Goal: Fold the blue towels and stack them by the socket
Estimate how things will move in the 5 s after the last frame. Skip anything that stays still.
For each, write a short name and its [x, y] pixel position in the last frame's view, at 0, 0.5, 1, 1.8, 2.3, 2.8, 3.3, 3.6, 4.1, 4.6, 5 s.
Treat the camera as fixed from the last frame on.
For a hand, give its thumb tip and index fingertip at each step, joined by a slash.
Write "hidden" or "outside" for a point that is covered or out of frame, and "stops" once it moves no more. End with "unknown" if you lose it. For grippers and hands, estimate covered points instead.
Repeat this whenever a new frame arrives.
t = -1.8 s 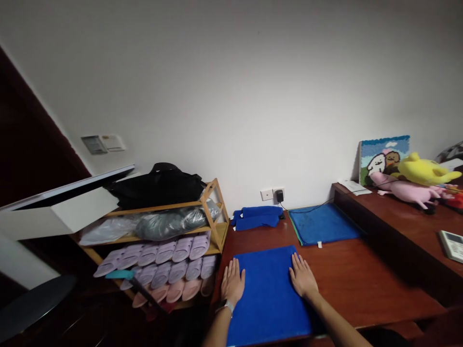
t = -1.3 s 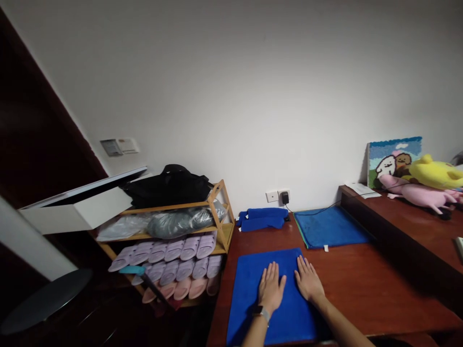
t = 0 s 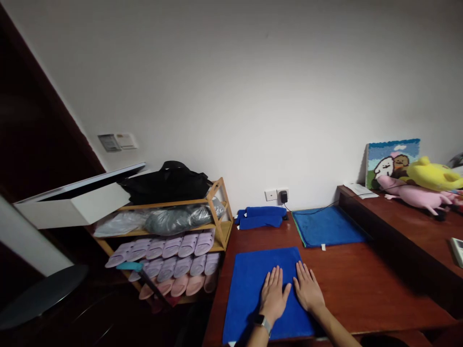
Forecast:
left hand: [286, 284]/[281, 267] [247, 281]/[239, 269] [254, 278]/[247, 265] [245, 290]/[236, 276] [260, 286]/[254, 271] [269, 301]/[264, 282] [246, 305]/[240, 285] [261, 304]/[256, 282] [278, 310]/[273, 287] [248, 312]/[240, 293] [252, 301]/[246, 285]
right hand: [295, 278]/[295, 264] [293, 274]/[295, 261] [297, 285]/[299, 270] [298, 286]/[300, 270] [298, 295]/[300, 278] [298, 296]/[300, 278] [301, 304]/[302, 286] [301, 309]/[301, 290] [301, 308]/[301, 289] [300, 295]/[300, 279] [296, 283]/[298, 268]

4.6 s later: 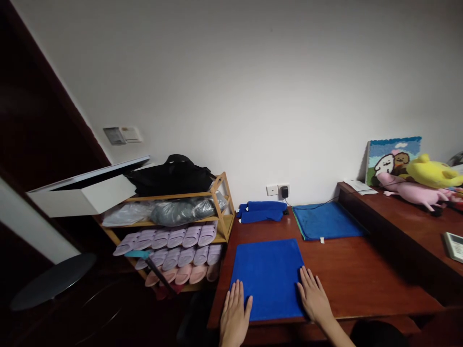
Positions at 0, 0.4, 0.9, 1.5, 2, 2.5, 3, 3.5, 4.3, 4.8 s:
left hand: [250, 298]/[242, 281] [254, 288]/[247, 274] [278, 272]/[273, 260] [243, 275]/[236, 265] [283, 262]/[279, 250] [246, 260]/[239, 252] [246, 261]/[240, 252] [273, 253]/[270, 241] [245, 256]/[238, 249] [244, 256]/[237, 248]
right hand: [299, 284]/[299, 269] [295, 273]/[297, 260] [296, 273]/[297, 259] [294, 260]/[296, 249] [294, 260]/[295, 249] [294, 260]/[296, 249] [290, 250]/[292, 240] [290, 250]/[293, 240] [297, 246]/[296, 236] [315, 246]/[315, 237]

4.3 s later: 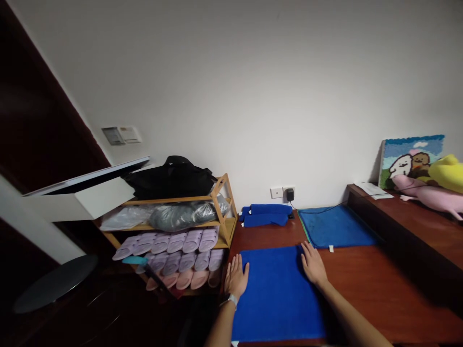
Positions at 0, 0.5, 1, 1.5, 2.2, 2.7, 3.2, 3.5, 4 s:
royal blue towel: [275, 292] [275, 292] [275, 292] [275, 292] [275, 292] [265, 302] outside outside [364, 228]
stack of light blue and green towels: [338, 227] [336, 227] [347, 259] [358, 276] [387, 307] [444, 342] stops
left hand: [247, 263]/[241, 254] [246, 263]/[240, 254] [238, 265]/[232, 254] [244, 305]/[245, 287] [232, 319]/[237, 296] unknown
right hand: [303, 254]/[302, 243] [323, 254]/[323, 243] [327, 300]/[327, 283] [324, 308]/[318, 288] [325, 338]/[314, 318] [305, 343]/[298, 335] [347, 303]/[332, 290] [404, 278]/[388, 265] [423, 219]/[412, 215]

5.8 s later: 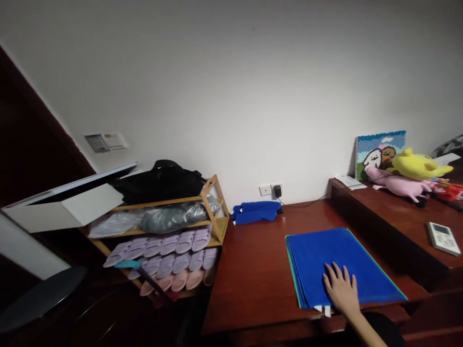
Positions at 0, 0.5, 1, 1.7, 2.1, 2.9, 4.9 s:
royal blue towel: [339, 266] [339, 266] [339, 264] [323, 226] [319, 216] [319, 219] [332, 264]
stack of light blue and green towels: [295, 273] [295, 273] [290, 250] [295, 233] [294, 222] [293, 225] [297, 269]
right hand: [326, 276]/[326, 264] [326, 283]/[324, 269] [321, 279]/[323, 263] [314, 232]/[317, 224] [312, 222]/[314, 215] [311, 237]/[311, 228] [380, 273]/[383, 282]

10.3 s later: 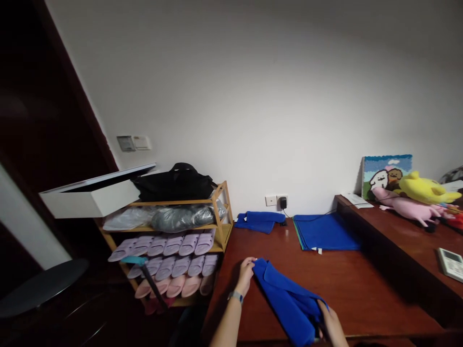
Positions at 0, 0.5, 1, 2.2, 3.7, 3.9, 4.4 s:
royal blue towel: [289, 303] [291, 310] [305, 312] [314, 307] [300, 297] stops
left hand: [257, 263]/[256, 262] [238, 274]/[238, 275] [232, 290]/[231, 290] [226, 270]/[219, 272] [228, 288]/[232, 289] [239, 267]/[240, 259] [242, 268]/[240, 258]

